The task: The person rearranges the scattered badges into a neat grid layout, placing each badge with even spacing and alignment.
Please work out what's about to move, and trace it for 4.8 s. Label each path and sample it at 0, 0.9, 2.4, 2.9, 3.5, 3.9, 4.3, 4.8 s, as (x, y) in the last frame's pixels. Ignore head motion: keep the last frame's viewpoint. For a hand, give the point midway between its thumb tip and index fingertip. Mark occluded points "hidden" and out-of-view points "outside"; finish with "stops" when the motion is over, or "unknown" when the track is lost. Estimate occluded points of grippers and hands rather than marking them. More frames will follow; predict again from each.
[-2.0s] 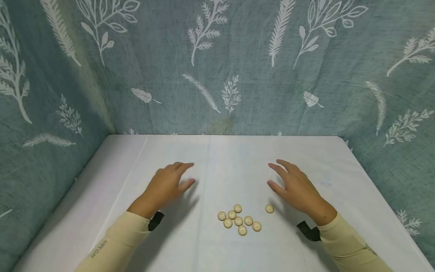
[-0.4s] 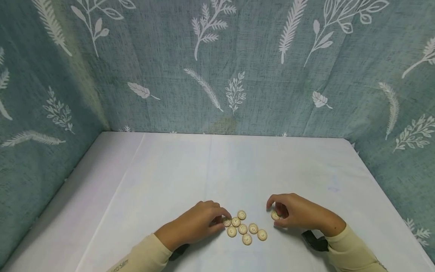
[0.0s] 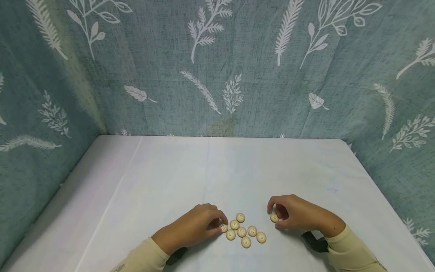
round cream button badge: (275, 218) (273, 216) (272, 213) (267, 209) (262, 199) (264, 195) stops
right hand: (266, 219) (266, 217) (264, 214) (259, 210) (255, 201) (257, 197) stops

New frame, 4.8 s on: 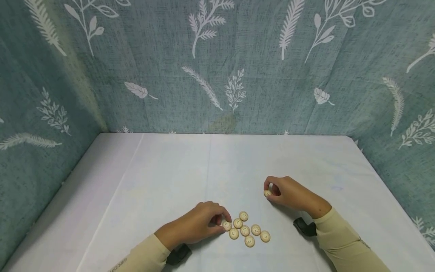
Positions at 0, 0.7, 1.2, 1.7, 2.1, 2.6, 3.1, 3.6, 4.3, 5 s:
right hand: (261, 194) (261, 195) (259, 193) (260, 193) (258, 193) (254, 195) (248, 200) (243, 206) (240, 213) (238, 217)

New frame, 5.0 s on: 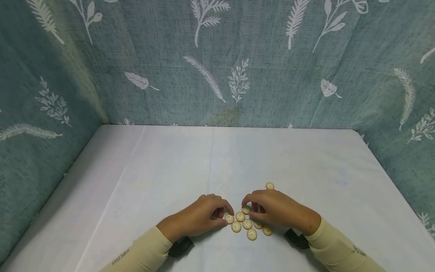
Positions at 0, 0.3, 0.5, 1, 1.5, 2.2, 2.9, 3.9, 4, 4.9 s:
round cream button badge: (246, 209) (246, 209) (246, 209) (246, 210) (248, 210) (250, 210) (251, 207) (254, 201) (255, 200) (259, 195)
right hand: (240, 211) (239, 211) (239, 210) (240, 211) (240, 212) (242, 211) (244, 208) (248, 201) (248, 201) (251, 197)

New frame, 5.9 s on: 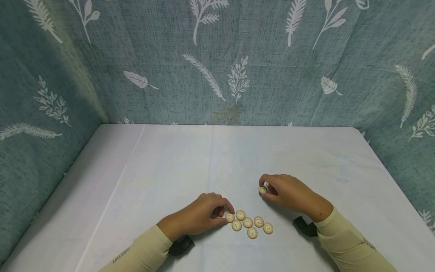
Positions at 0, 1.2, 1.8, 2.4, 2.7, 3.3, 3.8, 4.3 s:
round cream button badge: (262, 190) (270, 184) (275, 183) (277, 183) stops
right hand: (256, 191) (264, 186) (268, 184) (271, 183) stops

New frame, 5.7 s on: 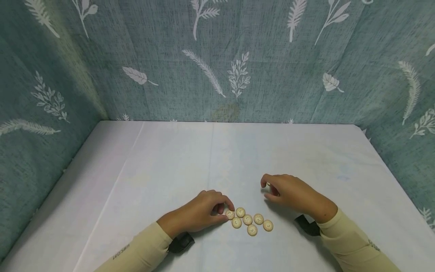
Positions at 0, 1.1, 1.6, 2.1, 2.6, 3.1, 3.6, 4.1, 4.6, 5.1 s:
right hand: (258, 191) (250, 207) (251, 211) (251, 217) (253, 218) (251, 216) (250, 214) stops

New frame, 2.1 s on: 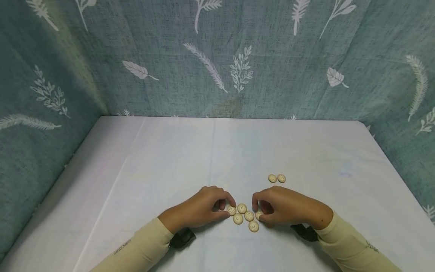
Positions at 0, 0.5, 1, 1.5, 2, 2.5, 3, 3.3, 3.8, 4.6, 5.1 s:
round cream button badge: (260, 215) (260, 215) (259, 213) (259, 211) (259, 211) (258, 211) (258, 209) (258, 207) (257, 201) (262, 187) (263, 185)
right hand: (252, 214) (255, 215) (252, 213) (252, 211) (251, 211) (252, 212) (251, 209) (252, 208) (252, 201) (256, 188) (257, 185)

